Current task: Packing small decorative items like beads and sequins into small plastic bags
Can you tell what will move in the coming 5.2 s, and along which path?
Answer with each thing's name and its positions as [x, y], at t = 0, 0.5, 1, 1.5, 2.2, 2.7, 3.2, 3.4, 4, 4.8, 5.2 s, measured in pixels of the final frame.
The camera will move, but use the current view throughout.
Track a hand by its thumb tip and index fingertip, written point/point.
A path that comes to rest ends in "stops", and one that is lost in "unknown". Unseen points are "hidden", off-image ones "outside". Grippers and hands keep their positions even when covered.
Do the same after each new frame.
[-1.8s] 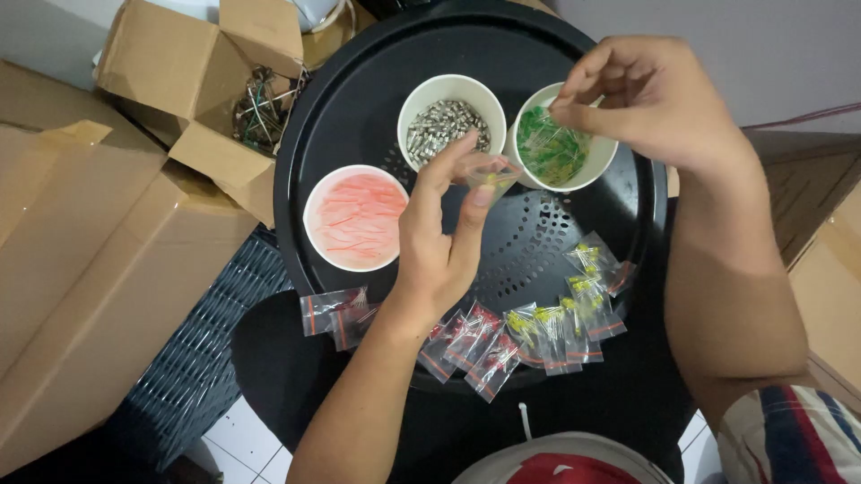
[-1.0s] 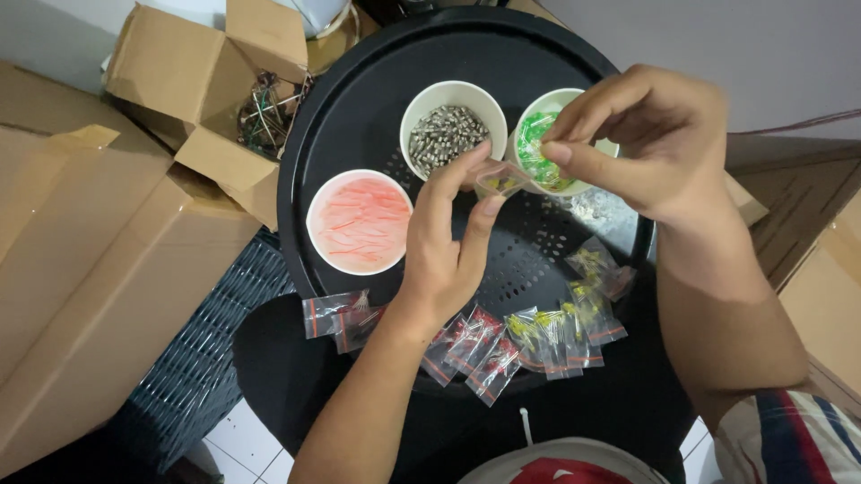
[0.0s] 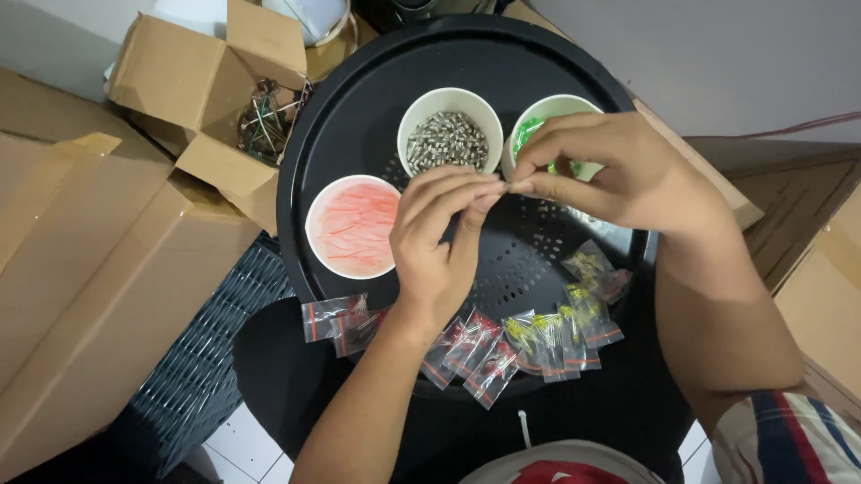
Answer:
small clear zip bag with yellow LEDs: [500, 190] [484, 191] [471, 181] [471, 182] [472, 182] [495, 191] [495, 190] [488, 182] [467, 158] stops
left hand: [487, 191]/[499, 183] [497, 202]/[491, 166] [474, 200]/[470, 148] [471, 198]/[468, 147] [470, 201]/[470, 143] [518, 212]/[495, 166] [511, 208]/[490, 160] [484, 196]/[462, 144] [489, 193]/[469, 163] [493, 187]/[478, 180] [483, 182]/[472, 177]
right hand: [523, 190]/[514, 182] [560, 153]/[550, 138] [549, 177]/[544, 153] [550, 168]/[540, 144] [553, 139]/[552, 140] [546, 170]/[536, 159] [528, 173]/[507, 148] [534, 148]/[505, 139] [493, 194]/[489, 193] [485, 194]/[492, 185] [492, 206]/[494, 196]

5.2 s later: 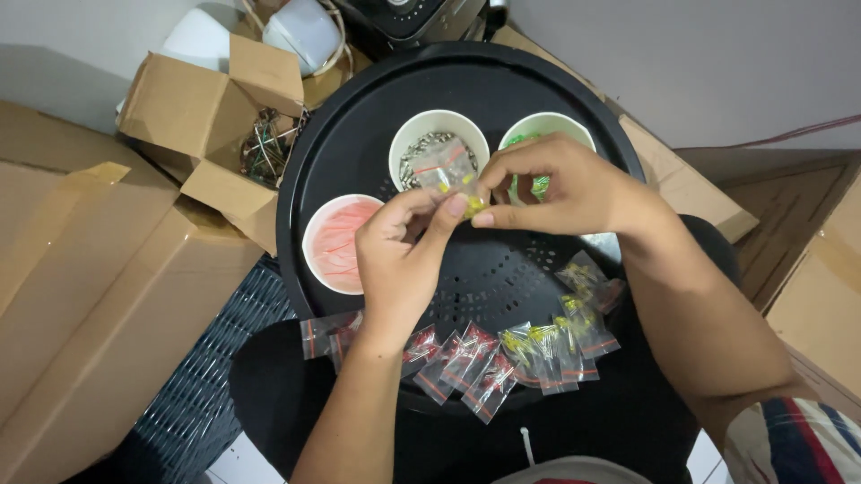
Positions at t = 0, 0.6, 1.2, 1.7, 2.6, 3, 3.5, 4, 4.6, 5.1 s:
small clear zip bag with yellow LEDs: [451, 175] [444, 196] [444, 211] [469, 211] [493, 212] [497, 214] [530, 222] [591, 229] [612, 273] [613, 266]
left hand: [467, 198]/[457, 194] [462, 207]/[424, 177] [448, 196]/[438, 192] [461, 211]/[458, 196] [500, 228]/[491, 207] [510, 230]/[502, 205] [537, 241]/[539, 230] [613, 255]/[620, 240] [626, 284]/[654, 269] [609, 286]/[650, 276]
right hand: [477, 220]/[478, 211] [466, 201]/[477, 196] [475, 186]/[473, 161] [477, 196]/[479, 193] [526, 216]/[514, 188] [533, 215]/[531, 204] [571, 241]/[564, 220] [635, 217]/[628, 221] [625, 194]/[621, 205] [611, 195]/[609, 204]

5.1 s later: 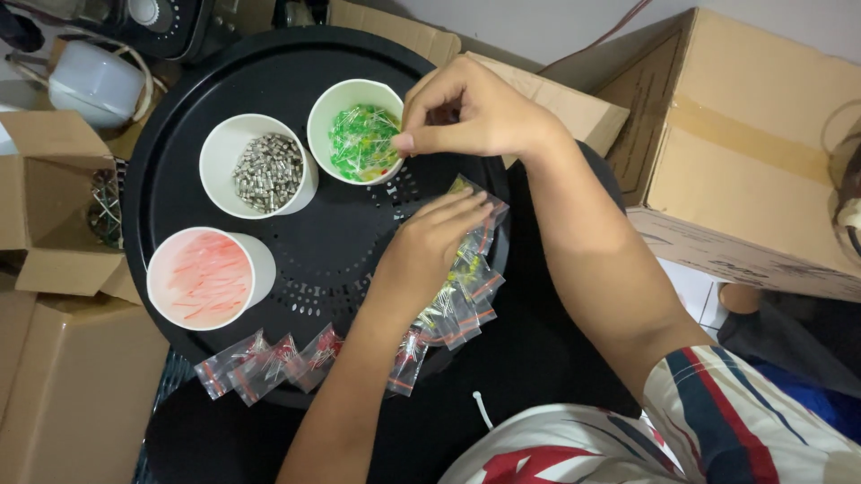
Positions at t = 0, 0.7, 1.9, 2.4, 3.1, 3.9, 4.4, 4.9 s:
small clear zip bag with yellow LEDs: [482, 206] [415, 238] stops
small clear zip bag with red seal: hidden hidden hidden hidden [251, 253] [272, 218] [273, 224] [292, 223]
left hand: [461, 229]/[491, 206] [314, 220]/[317, 207] [203, 293]/[217, 287] [178, 299]/[177, 289] [216, 269]/[219, 260] [241, 212]/[243, 194] [276, 222]/[250, 226] [298, 231]/[268, 221]
right hand: [393, 147]/[404, 155] [330, 193]/[321, 192] [275, 270]/[268, 269] [274, 276]/[268, 275] [280, 237]/[274, 231] [291, 191]/[286, 183] [292, 206]/[271, 188] [289, 214]/[278, 190]

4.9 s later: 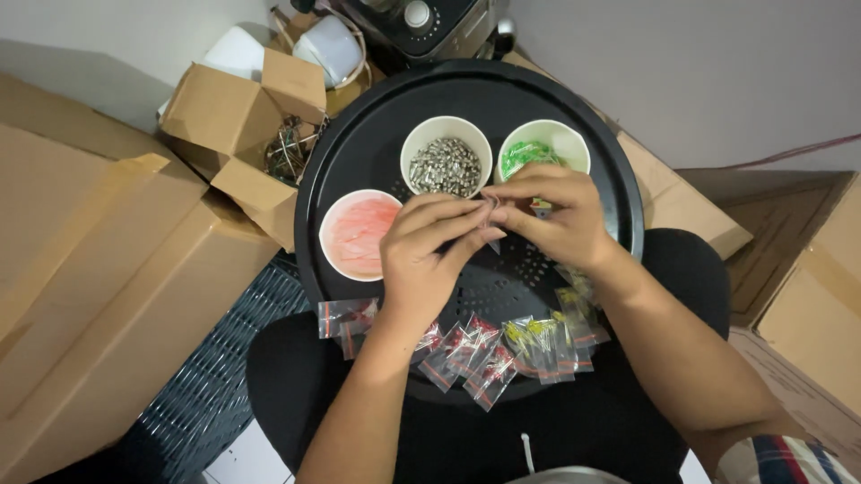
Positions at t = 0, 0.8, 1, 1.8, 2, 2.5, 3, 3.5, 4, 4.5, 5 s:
small clear zip bag with red seal: [491, 218] [493, 209] [488, 218] [489, 176] [484, 162] [497, 154] [495, 148] [478, 171] [491, 179] [472, 163] [473, 166]
left hand: [497, 226]/[488, 209] [488, 218]/[485, 210] [497, 227]/[488, 220] [494, 180]/[484, 171] [507, 167]/[498, 136] [509, 170]/[502, 116] [521, 191]/[489, 104] [499, 184]/[481, 148] [507, 188]/[495, 160] [491, 174]/[474, 142] [490, 180]/[474, 145]
right hand: [483, 210]/[485, 188] [493, 212]/[497, 193] [493, 219]/[495, 199] [496, 170]/[497, 165] [499, 150]/[497, 145] [514, 147]/[515, 131] [507, 145]/[508, 126] [492, 173]/[496, 159] [509, 184]/[511, 173] [532, 132]/[535, 125] [543, 188]/[535, 181]

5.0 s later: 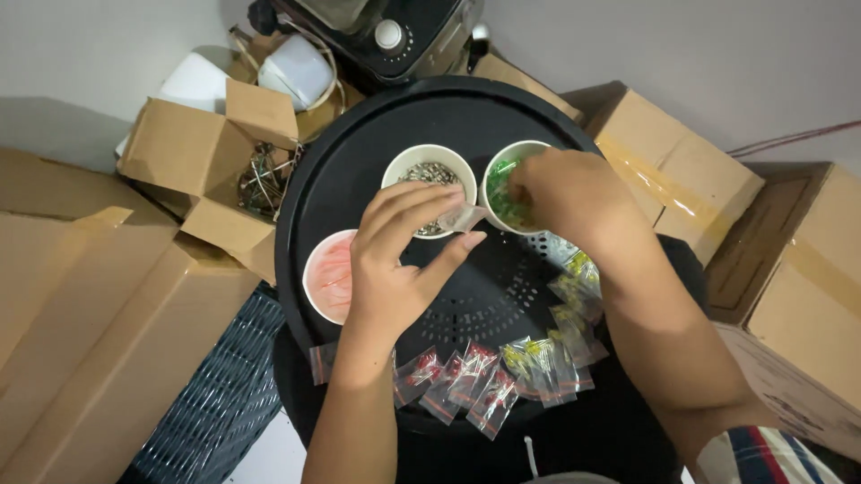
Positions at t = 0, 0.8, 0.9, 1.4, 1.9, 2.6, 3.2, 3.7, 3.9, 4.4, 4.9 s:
small clear zip bag with red seal: [463, 218] [466, 199] [468, 199] [463, 212] [464, 207] [463, 209] stops
small yellow LED: hidden hidden hidden hidden hidden [505, 166] [480, 204] hidden hidden hidden hidden
left hand: [482, 230]/[462, 197] [479, 213]/[473, 181] [485, 213]/[476, 180] [478, 225]/[467, 191] [478, 221]/[464, 188] [479, 220]/[465, 188] [480, 222]/[463, 189] [479, 221]/[460, 184] [474, 221]/[449, 175] stops
right hand: [533, 210]/[523, 203] [523, 185]/[513, 172] [525, 183]/[511, 167] [525, 180]/[515, 153] [504, 208]/[509, 202] [516, 180]/[505, 169] [489, 206]/[484, 194] [509, 184]/[506, 167] [510, 191]/[511, 182] [520, 214]/[514, 197] [513, 200]/[510, 189]

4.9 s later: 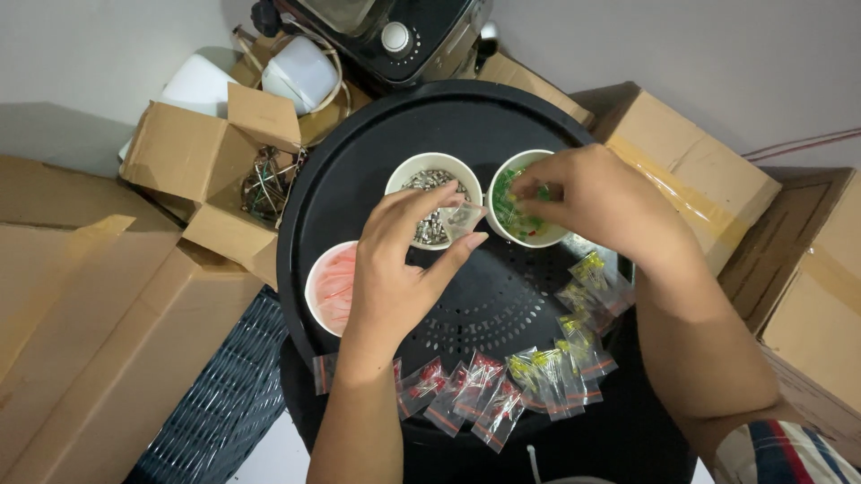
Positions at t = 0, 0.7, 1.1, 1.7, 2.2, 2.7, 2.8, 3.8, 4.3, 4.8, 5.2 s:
small clear zip bag with red seal: [463, 221] [462, 222] [466, 225] [462, 223] [454, 216] [455, 214] [461, 218] [462, 220] [461, 219] [441, 231] [436, 221]
left hand: [481, 236]/[453, 184] [485, 237]/[464, 200] [484, 236]/[465, 196] [484, 236]/[463, 198] [461, 223]/[457, 184] [469, 229]/[456, 185] [477, 234]/[458, 189] [481, 237]/[463, 193] [478, 235]/[460, 191] [417, 216]/[402, 154] [450, 222]/[408, 154]
right hand: [522, 209]/[518, 197] [498, 220]/[493, 179] [499, 225]/[495, 175] [506, 219]/[511, 211] [502, 217]/[495, 202] [515, 182]/[519, 164] [515, 191]/[524, 171] [528, 168]/[519, 164] [532, 216]/[536, 220] [529, 219]/[525, 213] [535, 208]/[526, 194]

